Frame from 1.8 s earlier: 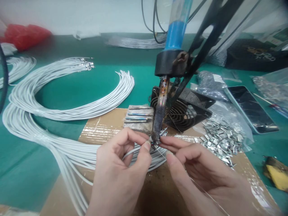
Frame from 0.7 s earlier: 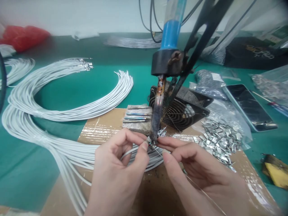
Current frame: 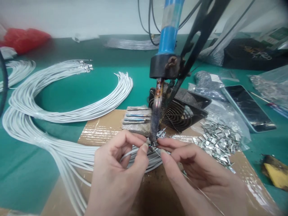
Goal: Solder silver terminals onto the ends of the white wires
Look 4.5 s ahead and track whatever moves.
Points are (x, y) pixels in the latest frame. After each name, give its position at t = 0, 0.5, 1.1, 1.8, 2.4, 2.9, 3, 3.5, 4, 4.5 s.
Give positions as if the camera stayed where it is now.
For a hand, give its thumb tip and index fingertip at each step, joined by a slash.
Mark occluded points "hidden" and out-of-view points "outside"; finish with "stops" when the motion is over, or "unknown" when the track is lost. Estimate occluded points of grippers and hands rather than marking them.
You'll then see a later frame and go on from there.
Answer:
left hand: (146, 145)/(146, 152) (145, 144)/(146, 152) (146, 143)/(145, 151) (159, 137)/(149, 137) (145, 144)/(146, 151) (145, 144)/(147, 151) stops

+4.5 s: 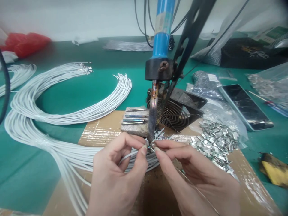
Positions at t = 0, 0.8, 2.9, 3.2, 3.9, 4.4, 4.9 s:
thin solder wire: (187, 179) (184, 182) hidden hidden outside outside outside
right hand: (158, 151)/(161, 165) (158, 154)/(159, 165) (234, 184)/(198, 174) (284, 181)/(227, 174) (211, 195)/(198, 202) (169, 210)/(163, 208) (169, 211)/(165, 207)

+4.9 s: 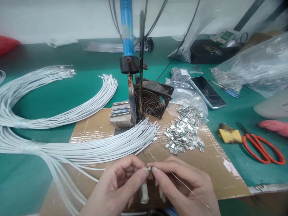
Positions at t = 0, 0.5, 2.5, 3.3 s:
thin solder wire: (184, 185) (178, 183) (152, 158) (201, 172)
white wire: (126, 183) (124, 179) (120, 174) (122, 164)
small white-wrapped tool: (144, 193) (140, 189) (136, 186) (133, 176)
left hand: (157, 167)/(147, 182) (151, 162)/(144, 178) (145, 156)/(138, 169) (143, 154)/(138, 158)
right hand: (150, 168)/(146, 165) (149, 167)/(143, 164) (151, 163)/(143, 165) (165, 148)/(164, 149)

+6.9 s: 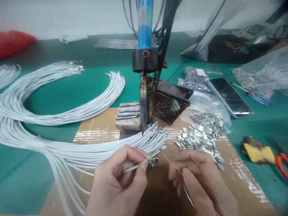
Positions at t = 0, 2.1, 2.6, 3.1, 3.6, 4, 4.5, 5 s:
white wire: (129, 170) (121, 145) stops
silver terminal: (155, 161) (144, 135) stops
left hand: (147, 165)/(145, 170) (138, 133)/(139, 139) (139, 134)/(139, 140) stops

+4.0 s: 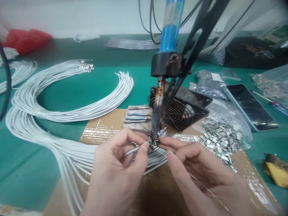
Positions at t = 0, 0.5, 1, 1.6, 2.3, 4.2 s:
scorched yellow sponge: (277, 171) (277, 171) (277, 171) (277, 171) (277, 171) (215, 155)
left hand: (148, 142)/(148, 149) (147, 144)/(149, 150) (147, 143)/(149, 150) (147, 144)/(147, 151) (147, 143)/(150, 151) (125, 163)/(123, 152)
right hand: (168, 150)/(172, 166) (167, 153)/(170, 167) (166, 152)/(168, 168) (166, 148)/(170, 168) (162, 150)/(165, 165) (226, 165)/(247, 163)

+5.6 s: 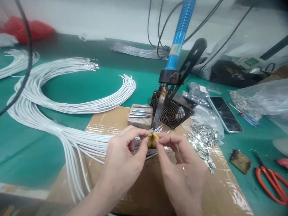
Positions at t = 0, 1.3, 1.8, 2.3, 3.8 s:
thin solder wire: (183, 166) hidden hidden hidden (201, 197)
white wire: hidden hidden hidden (143, 174) (142, 184)
scorched yellow sponge: (153, 141) (258, 165) stops
small white-wrapped tool: hidden hidden hidden (145, 161) (146, 206)

